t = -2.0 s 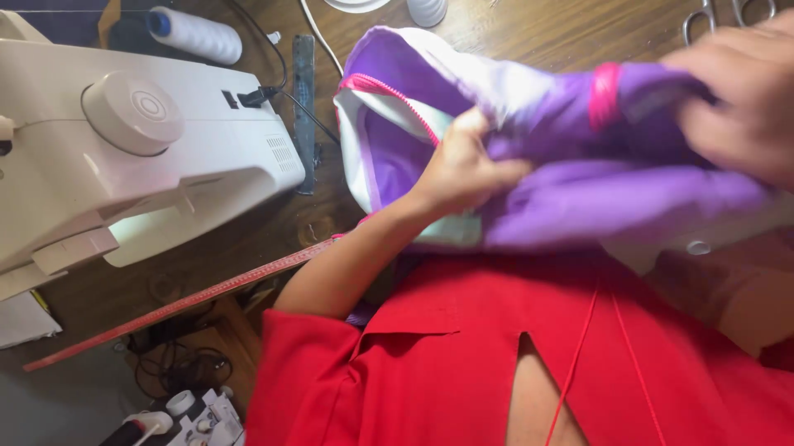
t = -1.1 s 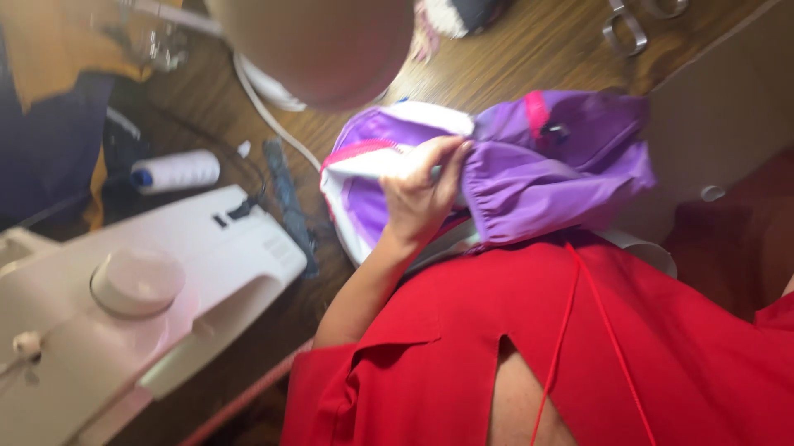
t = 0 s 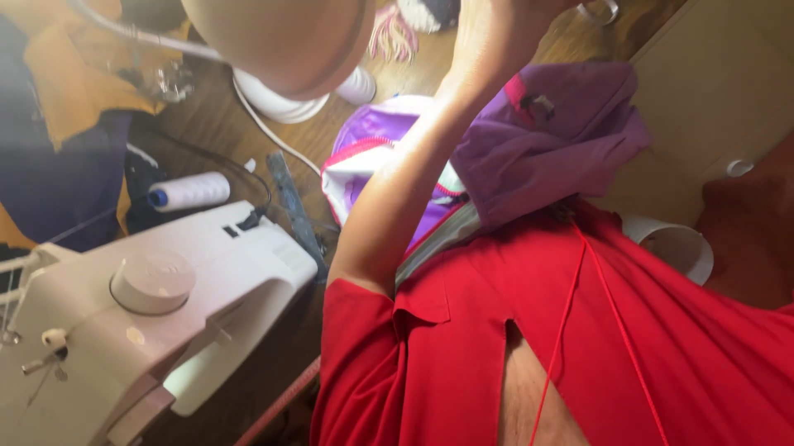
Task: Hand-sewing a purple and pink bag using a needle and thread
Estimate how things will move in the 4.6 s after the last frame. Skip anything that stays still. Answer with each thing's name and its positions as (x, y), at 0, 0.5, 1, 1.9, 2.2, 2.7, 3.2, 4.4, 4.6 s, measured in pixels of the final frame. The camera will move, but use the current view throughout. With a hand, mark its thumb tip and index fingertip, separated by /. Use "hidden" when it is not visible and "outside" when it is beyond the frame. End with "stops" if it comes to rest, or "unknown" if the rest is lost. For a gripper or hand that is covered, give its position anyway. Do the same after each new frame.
sewing needle with white thread: hidden hidden hidden (487, 178) (508, 150) (466, 162) (472, 157) (476, 148) (477, 150)
left hand: (547, 11)/(522, 2) (519, 31)/(527, 37) (425, 127)/(436, 126) (463, 147)/(456, 131) (458, 147)/(436, 139) (463, 124)/(463, 147) (465, 118)/(462, 130) (471, 103)/(453, 147) (471, 104)/(467, 133)

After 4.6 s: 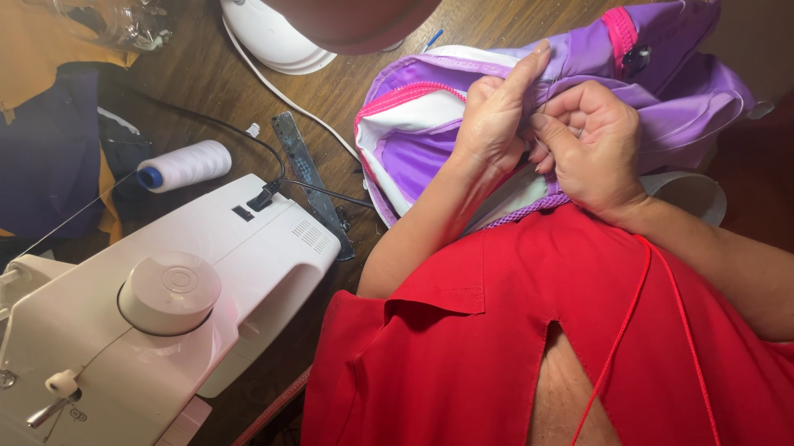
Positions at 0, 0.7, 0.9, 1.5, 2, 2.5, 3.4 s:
sewing needle with white thread: (542, 108) (547, 105) (548, 103) (547, 97) (547, 97) (551, 93) (541, 111)
left hand: (548, 48)/(538, 88) (551, 46)/(543, 83) (551, 46)/(532, 90) (555, 49)/(515, 103) (546, 41)/(508, 95) (554, 49)/(537, 84) (548, 50)/(518, 103)
right hand: (532, 114)/(548, 118) (535, 117)/(546, 120) (535, 114)/(549, 116) (537, 103)/(551, 108) (538, 105)/(547, 110) (542, 102)/(554, 107) (546, 119)/(560, 140)

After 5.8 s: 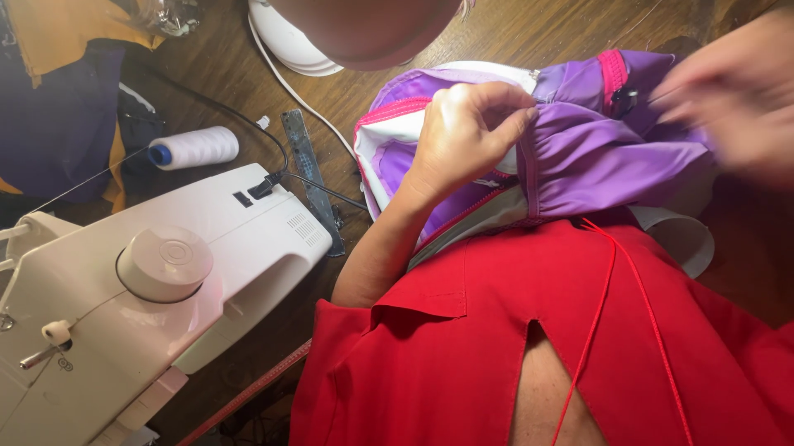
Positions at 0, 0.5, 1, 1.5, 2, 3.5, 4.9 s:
purple and pink bag: (533, 142) (518, 148) (515, 145) (512, 148) (511, 150) (502, 162) (501, 154)
sewing needle with white thread: (658, 99) (567, 131) (560, 101) (524, 85) (547, 63) (535, 8) (534, 111)
left hand: (527, 117)/(527, 108) (505, 102)/(511, 111) (498, 74)/(502, 84) (508, 72)/(511, 75) (503, 116)/(486, 90) (519, 57)/(516, 60) (502, 78)/(509, 91)
right hand: (630, 110)/(621, 105) (579, 124)/(578, 126) (574, 91)/(572, 94) (525, 90)/(531, 83) (561, 48)/(551, 53) (547, 19)/(564, 24) (539, 118)/(546, 119)

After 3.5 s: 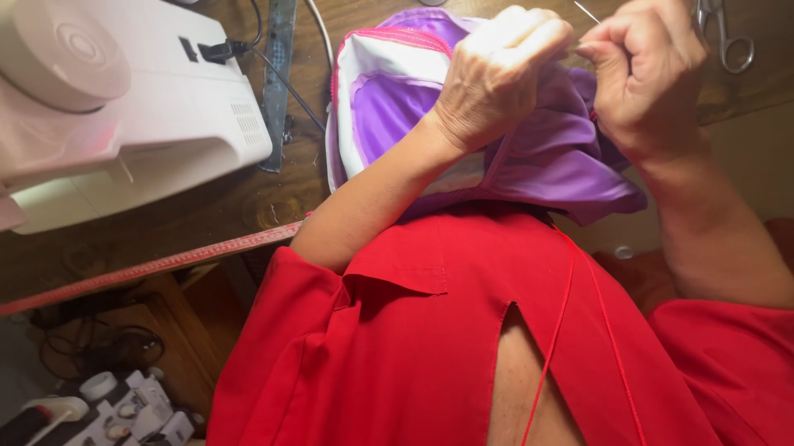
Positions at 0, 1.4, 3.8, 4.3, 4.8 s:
purple and pink bag: (496, 142) (501, 134) (513, 125) (517, 130) (513, 132)
sewing needle with white thread: (587, 15) (539, 112) hidden (576, 63) (560, 66)
left hand: (560, 49)/(557, 50) (540, 59)/(537, 76) (538, 49)/(540, 66) (554, 57)/(549, 69) (547, 66)/(551, 67)
right hand: (592, 32)/(601, 46) (540, 121)/(545, 125) unknown

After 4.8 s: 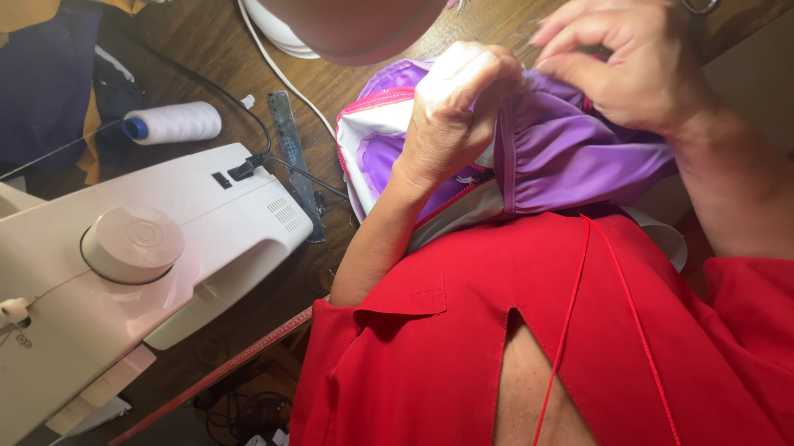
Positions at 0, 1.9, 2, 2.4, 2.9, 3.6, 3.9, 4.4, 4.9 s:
sewing needle with white thread: (533, 59) hidden (607, 43) (572, 60) (576, 43) (528, 115) (532, 106) (497, 138) (511, 123)
left hand: (512, 76)/(515, 77) (459, 87)/(456, 92) (451, 99)/(461, 96) (435, 269)/(530, 233) (510, 116)/(521, 109) (517, 97)/(512, 101) (507, 95)/(504, 114) (493, 136)/(465, 132) (487, 153)/(451, 139)

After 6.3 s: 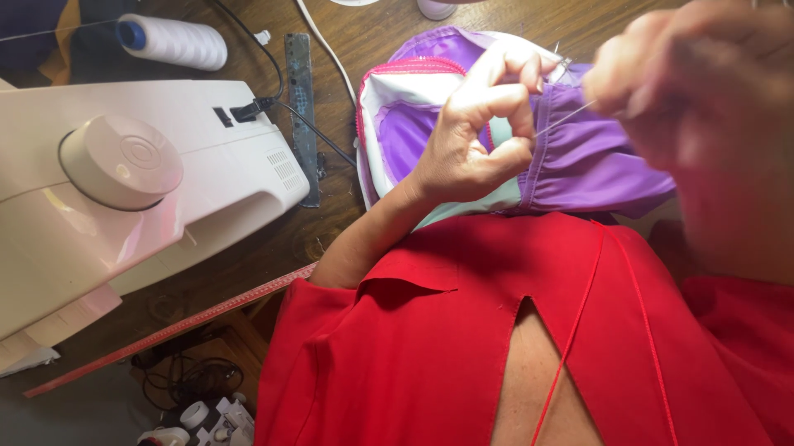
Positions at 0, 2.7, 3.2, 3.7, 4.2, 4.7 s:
purple and pink bag: (524, 130) (524, 130) (524, 130) (524, 130) (524, 130) (530, 149)
sewing needle with white thread: (561, 120) hidden (612, 207) (649, 193) (604, 201) (522, 149)
left hand: (528, 141)/(526, 149) (566, 184)/(568, 142) (594, 233)/(628, 163) (619, 208)/(630, 208) (518, 125)/(551, 83) (560, 108)/(566, 88)

